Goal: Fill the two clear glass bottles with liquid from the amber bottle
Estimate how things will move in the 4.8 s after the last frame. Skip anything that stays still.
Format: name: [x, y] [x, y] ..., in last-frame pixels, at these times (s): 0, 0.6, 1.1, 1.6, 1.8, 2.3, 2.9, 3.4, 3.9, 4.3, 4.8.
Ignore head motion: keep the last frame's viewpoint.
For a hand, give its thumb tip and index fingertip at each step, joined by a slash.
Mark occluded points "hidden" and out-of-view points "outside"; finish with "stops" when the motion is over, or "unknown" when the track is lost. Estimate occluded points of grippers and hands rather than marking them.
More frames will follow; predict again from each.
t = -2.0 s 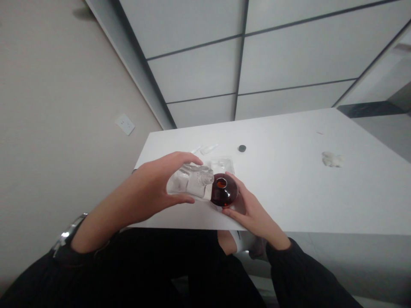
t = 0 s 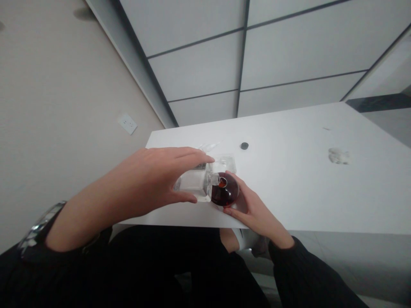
left hand: [198, 197]/[211, 166] [200, 195]/[210, 166] [198, 194]/[210, 164] [201, 192]/[210, 165] [200, 193]/[211, 165] [199, 193]/[214, 166] [199, 192]/[213, 166] [202, 192]/[213, 172] [198, 193]/[211, 170] [198, 195]/[212, 161] [190, 174]/[200, 159]

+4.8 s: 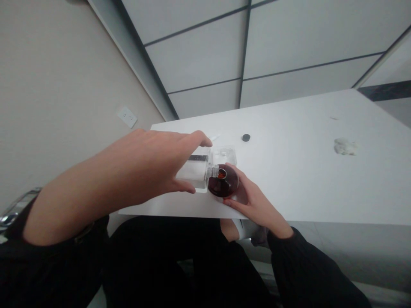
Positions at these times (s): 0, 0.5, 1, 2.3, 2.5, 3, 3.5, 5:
small clear square glass bottle: [195, 170] [196, 171] [196, 170] [197, 169] [198, 169] [200, 168] [201, 168] [204, 169]
left hand: [189, 167]/[199, 152] [191, 188]/[201, 153] [185, 183]/[202, 151] [197, 182]/[206, 158] [197, 182]/[207, 157] [195, 179]/[205, 159] [195, 178]/[207, 157] [208, 172]/[214, 156]

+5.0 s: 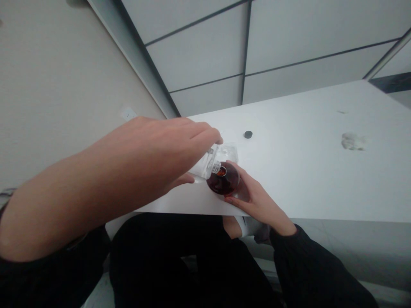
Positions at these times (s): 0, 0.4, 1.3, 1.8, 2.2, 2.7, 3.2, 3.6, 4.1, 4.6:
small clear square glass bottle: [204, 166] [207, 168] [211, 172] [214, 170] [215, 171] [215, 171] [216, 171] [220, 173] [227, 176] [231, 177]
left hand: [208, 169]/[215, 153] [198, 168]/[212, 151] [207, 173]/[217, 157] [207, 175]/[225, 156] unknown

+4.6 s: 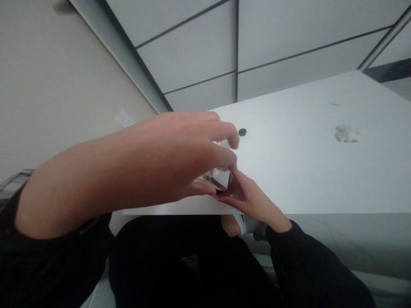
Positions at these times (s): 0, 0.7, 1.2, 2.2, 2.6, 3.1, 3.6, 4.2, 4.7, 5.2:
small clear square glass bottle: [219, 177] [221, 177] [222, 176] [183, 164] [186, 164] [182, 168] [187, 170] stops
right hand: [217, 199]/[217, 164] [216, 198]/[216, 165] [216, 199]/[216, 164] [216, 199]/[217, 162] [216, 199]/[217, 162] [252, 182]/[250, 167] [279, 161]/[281, 185] [245, 130]/[247, 122] [241, 154]/[243, 145] [244, 150]/[247, 151]

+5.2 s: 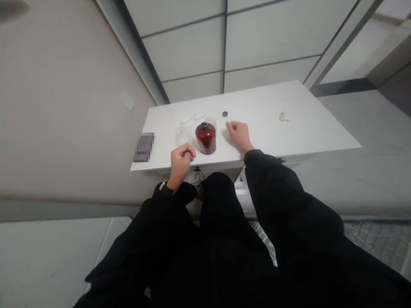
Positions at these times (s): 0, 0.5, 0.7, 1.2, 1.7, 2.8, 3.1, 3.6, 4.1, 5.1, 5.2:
large clear rectangular glass bottle: [207, 121] [207, 121] [207, 121] [207, 121] [207, 121] [207, 121] [207, 121] [217, 118] [218, 107] [208, 110] [208, 111]
left hand: [194, 161]/[199, 167] [259, 220]/[260, 223] [235, 188]/[240, 193] [196, 157]/[189, 166] [201, 157]/[194, 166] [199, 163]/[193, 170] [203, 164]/[196, 155] [207, 163]/[202, 145] [205, 162]/[203, 145] [209, 161]/[205, 146] [209, 162]/[204, 146]
right hand: [224, 125]/[226, 127] [229, 119]/[235, 133] [229, 120]/[234, 133] [226, 125]/[230, 123] [227, 125]/[231, 123] [222, 124]/[224, 115] [210, 136]/[212, 113] [216, 129]/[222, 113] [224, 123]/[228, 99] [219, 132]/[214, 104] [219, 132]/[213, 105]

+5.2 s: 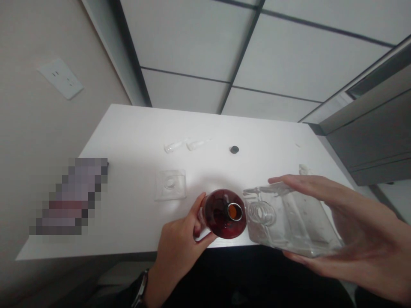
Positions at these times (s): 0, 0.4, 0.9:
right hand: [282, 253]/[285, 184] [281, 255]/[274, 185] [292, 252]/[286, 184]

